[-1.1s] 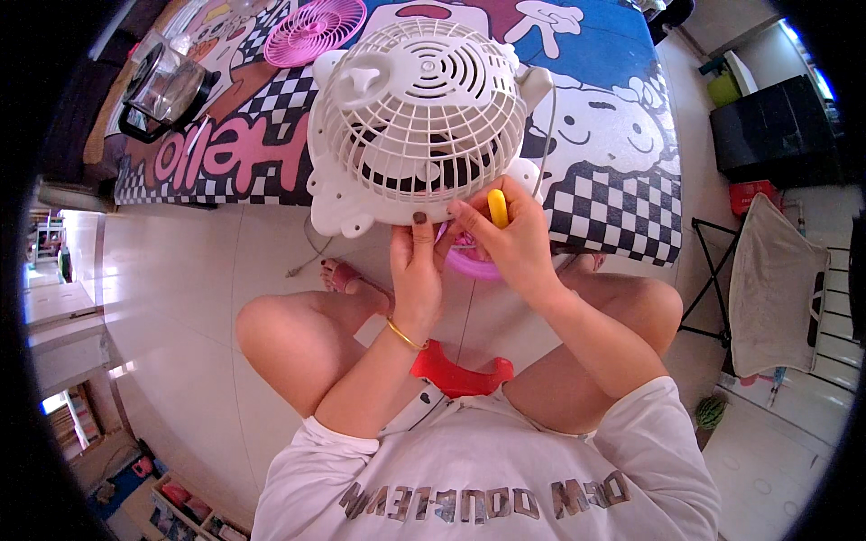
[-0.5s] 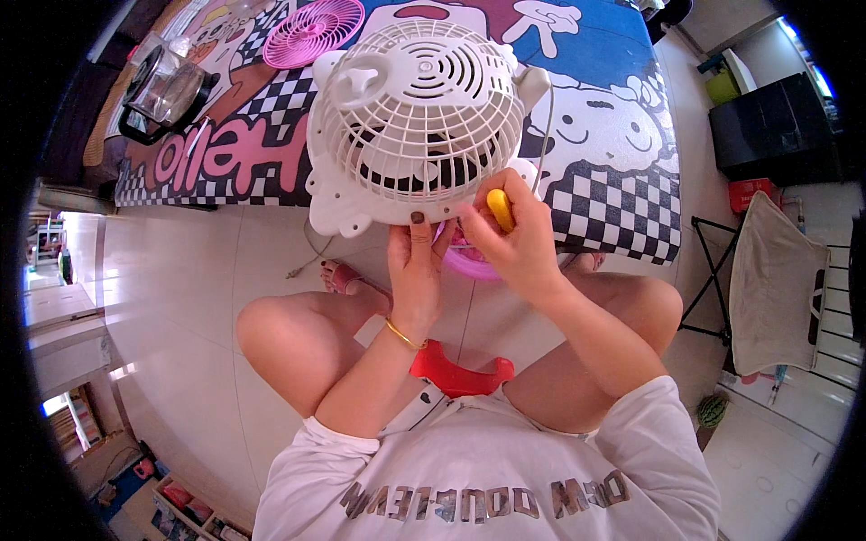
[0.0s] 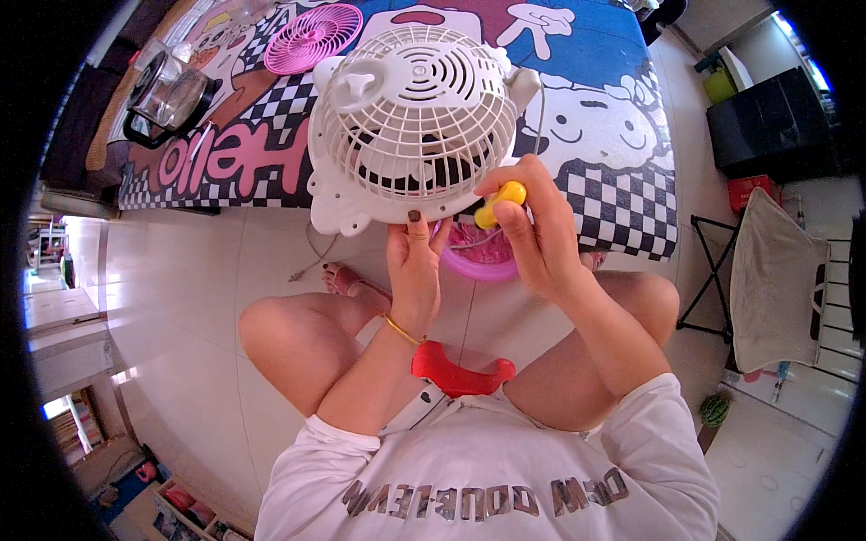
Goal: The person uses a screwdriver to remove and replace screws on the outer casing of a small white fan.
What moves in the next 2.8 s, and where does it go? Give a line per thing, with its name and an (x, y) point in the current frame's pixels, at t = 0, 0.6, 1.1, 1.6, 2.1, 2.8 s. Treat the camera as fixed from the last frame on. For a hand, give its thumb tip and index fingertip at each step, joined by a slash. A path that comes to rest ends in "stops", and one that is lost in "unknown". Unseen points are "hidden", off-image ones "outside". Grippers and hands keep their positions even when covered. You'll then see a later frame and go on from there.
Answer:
yellow-handled screwdriver: (497, 207) (482, 201) (475, 194) (486, 174) (466, 189) (464, 192)
right hand: (500, 206)/(488, 187) (478, 207)/(480, 179) (465, 198)/(473, 173) (482, 167)/(489, 155) (462, 189)/(453, 165) (475, 195)/(451, 156)

